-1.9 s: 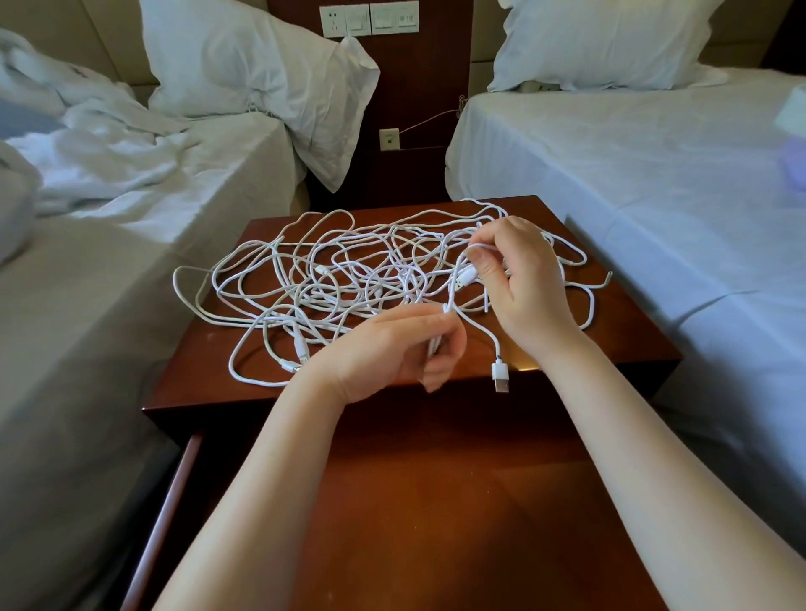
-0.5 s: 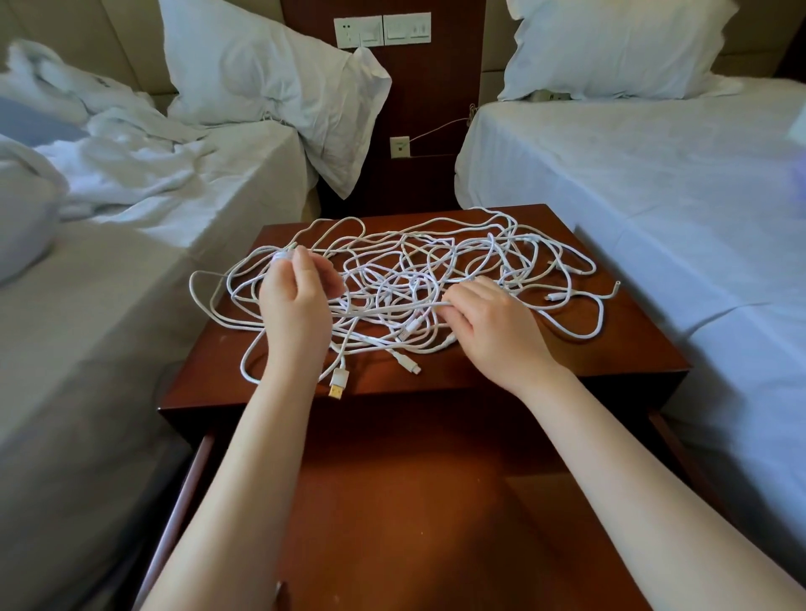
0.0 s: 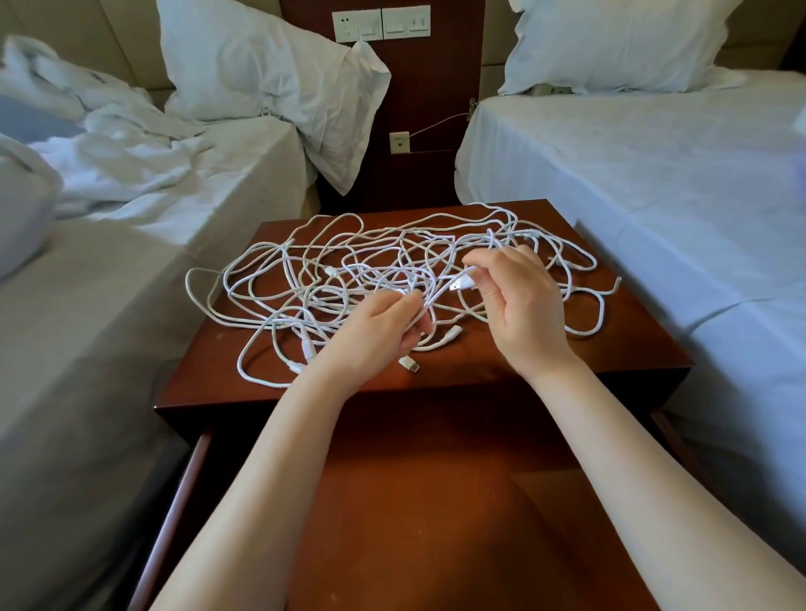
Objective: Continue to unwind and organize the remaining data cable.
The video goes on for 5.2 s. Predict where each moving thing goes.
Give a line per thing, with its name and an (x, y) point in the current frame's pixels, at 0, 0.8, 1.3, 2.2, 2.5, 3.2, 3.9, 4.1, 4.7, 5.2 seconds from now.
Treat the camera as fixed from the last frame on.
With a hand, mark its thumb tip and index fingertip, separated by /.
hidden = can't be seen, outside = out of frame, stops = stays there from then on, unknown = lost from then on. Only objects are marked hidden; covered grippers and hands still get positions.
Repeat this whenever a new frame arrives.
white data cable: (428, 300) (407, 273) (340, 266) (388, 301) (420, 280) (418, 314) (342, 279) (331, 279) (361, 273) (391, 291)
left hand: (419, 291)/(430, 335) (423, 261)/(437, 298) (322, 230)/(351, 249) (358, 268)/(378, 292) (414, 275)/(425, 316) (439, 283)/(455, 327) (318, 231)/(347, 248) (303, 231)/(330, 242) (368, 269)/(390, 302) (374, 283)/(371, 315)
right hand: (474, 263)/(470, 256) (420, 307)/(416, 323) (399, 331)/(414, 345) (457, 272)/(455, 271) (465, 248)/(451, 237) (421, 306)/(423, 317) (392, 324)/(400, 337) (422, 307)/(427, 322) (465, 258)/(454, 269) (451, 266)/(466, 287)

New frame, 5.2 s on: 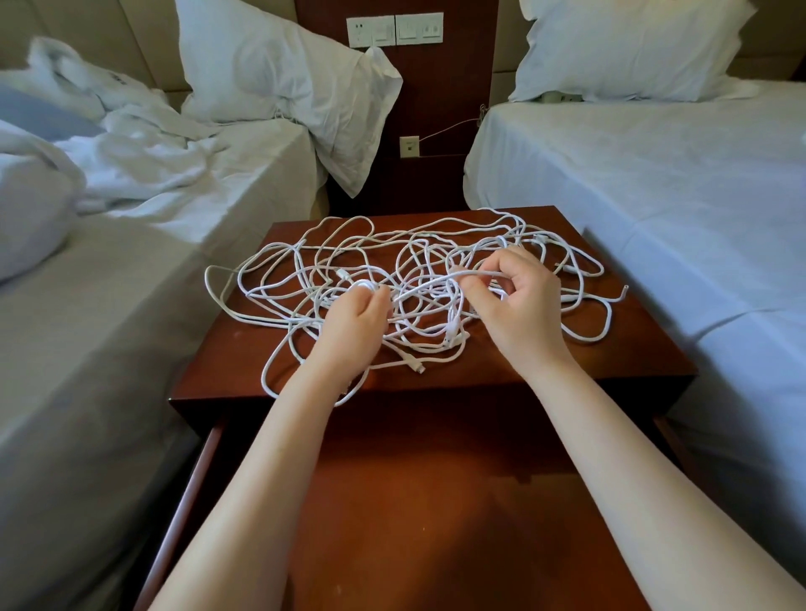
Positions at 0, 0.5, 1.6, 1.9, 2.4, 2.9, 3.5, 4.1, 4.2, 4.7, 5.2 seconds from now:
white data cable: (401, 292) (412, 303) (351, 276) (307, 245) (375, 282) (446, 323) (389, 261) (364, 271) (394, 299) (363, 269) (336, 275)
tangled pile of white cables: (418, 273) (418, 273) (418, 273) (418, 273) (418, 273) (418, 273) (418, 273) (418, 273) (418, 273) (418, 273) (375, 284)
left hand: (384, 285)/(380, 315) (430, 320)/(409, 348) (341, 239)/(360, 246) (325, 237)/(356, 250) (394, 281)/(384, 317) (466, 337)/(465, 386) (398, 238)/(425, 249) (375, 279)/(378, 309) (403, 306)/(402, 329) (388, 276)/(383, 310) (363, 279)/(370, 302)
right hand: (460, 269)/(474, 290) (473, 252)/(473, 269) (400, 321)/(412, 332) (463, 284)/(470, 307) (464, 263)/(472, 271) (460, 266)/(450, 256) (399, 324)/(418, 339) (450, 298)/(448, 305) (448, 302)/(448, 304) (427, 313)/(438, 303) (369, 357)/(400, 271)

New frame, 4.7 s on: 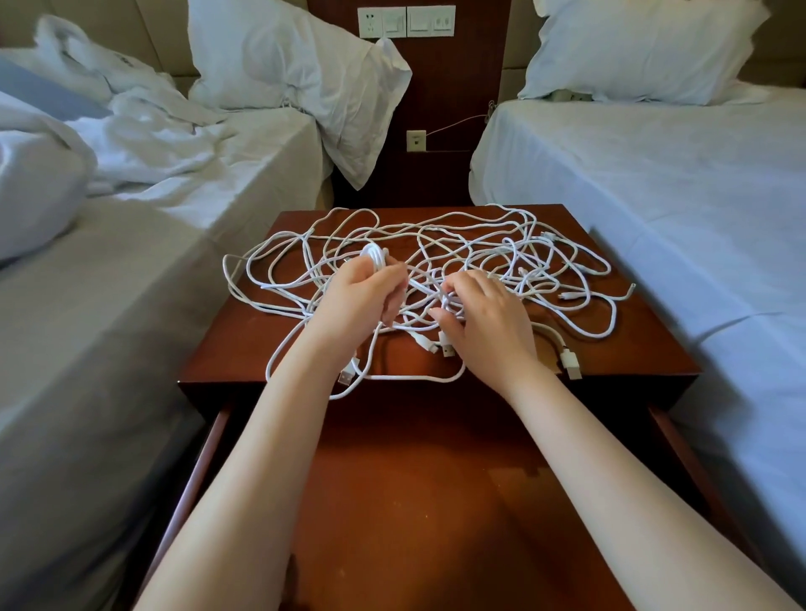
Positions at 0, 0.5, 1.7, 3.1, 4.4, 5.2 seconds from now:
white data cable: (375, 258) (347, 264) (270, 226) (398, 258) (330, 240) (366, 273)
tangled pile of white cables: (431, 267) (405, 269) (391, 257) (427, 243) (420, 261) (418, 252)
left hand: (400, 266)/(395, 300) (374, 269)/(381, 292) (305, 220)/(313, 237) (434, 266)/(422, 273) (353, 220)/(366, 257) (411, 262)/(410, 267)
right hand: (435, 305)/(446, 296) (377, 347)/(410, 263) (417, 278)/(420, 255) (507, 229)/(510, 247) (459, 272)/(460, 278) (432, 285)/(427, 281)

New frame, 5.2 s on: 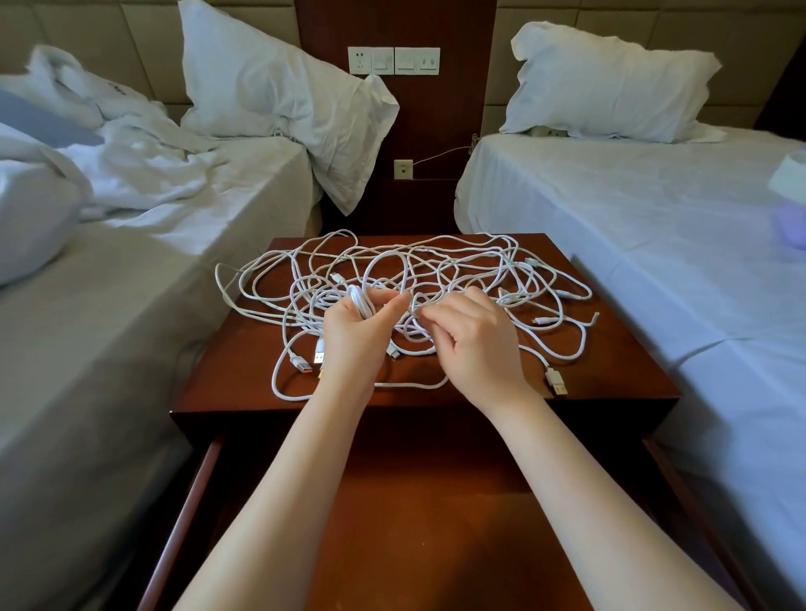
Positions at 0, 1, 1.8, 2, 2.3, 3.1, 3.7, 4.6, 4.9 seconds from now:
white data cable: (363, 302) (336, 290) (346, 282) (348, 274) (338, 273) (346, 288) (347, 287) (319, 287) (318, 288)
left hand: (407, 292)/(406, 296) (364, 304)/(351, 320) (374, 281)/(381, 302) (374, 268)/(385, 289) (363, 267)/(374, 284) (374, 277)/(379, 302) (372, 278)/(374, 303) (343, 281)/(346, 305) (345, 279)/(346, 303)
right hand: (427, 313)/(421, 309) (438, 321)/(437, 323) (439, 310)/(434, 309) (442, 300)/(431, 290) (471, 296)/(450, 290) (443, 306)/(440, 315) (463, 287)/(460, 286) (372, 334)/(401, 321) (398, 297)/(411, 319)

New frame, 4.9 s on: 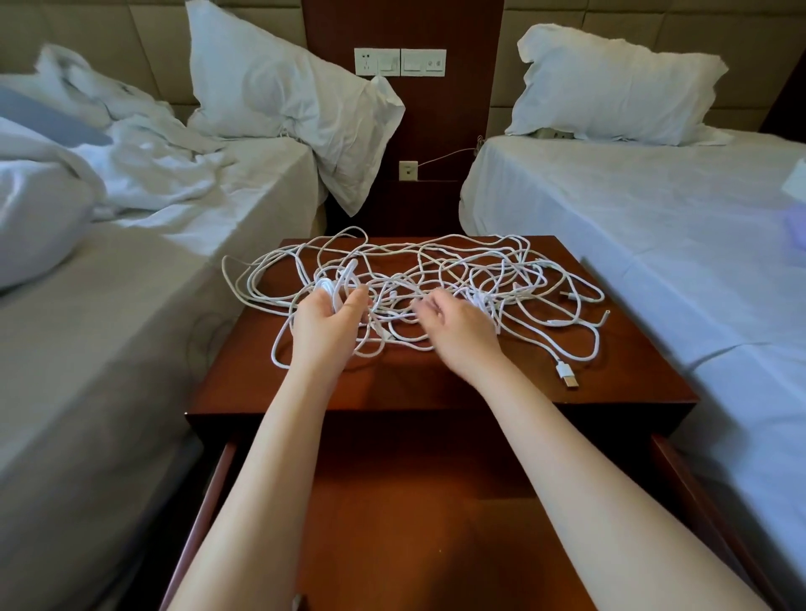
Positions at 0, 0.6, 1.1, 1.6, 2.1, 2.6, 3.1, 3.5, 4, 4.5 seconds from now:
white data cable: (334, 290) (347, 296) (376, 307) (368, 292) (359, 289) (409, 337) (416, 347) (428, 310) (408, 305) (370, 290)
tangled pile of white cables: (422, 281) (444, 272) stops
left hand: (360, 281)/(361, 305) (395, 275)/(356, 314) (423, 311)/(387, 339) (372, 268)/(380, 278) (372, 290)/(392, 313) (417, 265)/(427, 369) (427, 265)/(448, 357) (425, 275)/(429, 282) (376, 269)/(391, 316) (321, 261)/(349, 307)
right hand: (413, 299)/(425, 321) (420, 342)/(416, 313) (462, 282)/(453, 287) (404, 342)/(407, 363) (418, 309)/(424, 324) (423, 313)/(406, 301) (432, 303)/(434, 320) (459, 273)/(456, 303) (437, 278)/(433, 304) (391, 328)/(396, 364)

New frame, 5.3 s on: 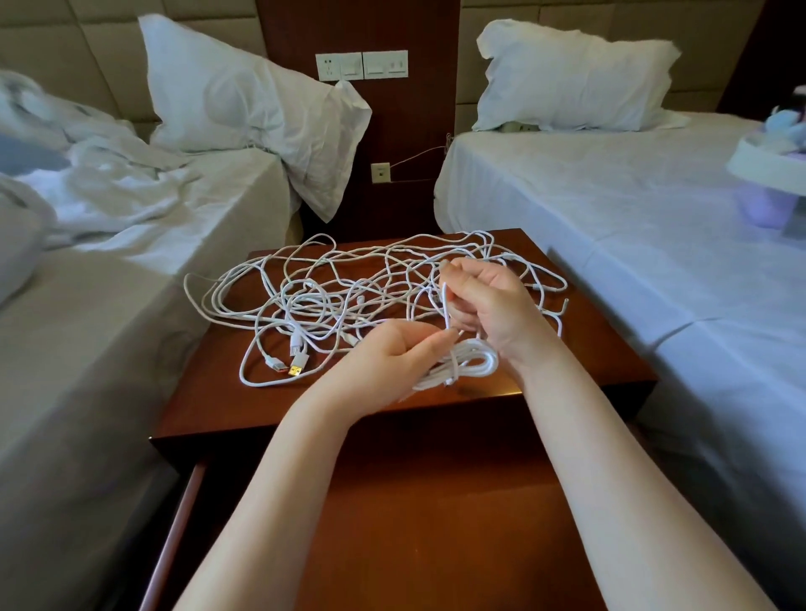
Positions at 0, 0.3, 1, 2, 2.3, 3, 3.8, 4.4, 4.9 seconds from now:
white data cable: (453, 363) (418, 320) (393, 290) (397, 316) (366, 281) (424, 352) (394, 314) (399, 322) (391, 313)
left hand: (457, 324)/(465, 366) (403, 298)/(405, 340) (370, 254)/(348, 287) (382, 291)/(381, 313) (337, 255)/(333, 282) (421, 316)/(408, 334) (368, 279)/(373, 314) (378, 288)/(377, 317) (368, 282)/(381, 310)
right hand: (439, 265)/(451, 298) (430, 254)/(438, 293) (386, 324)/(397, 355) (402, 292)/(412, 318) (367, 337)/(380, 352) (433, 295)/(441, 318) (405, 308)/(403, 314) (405, 293)/(406, 294) (404, 299)/(406, 291)

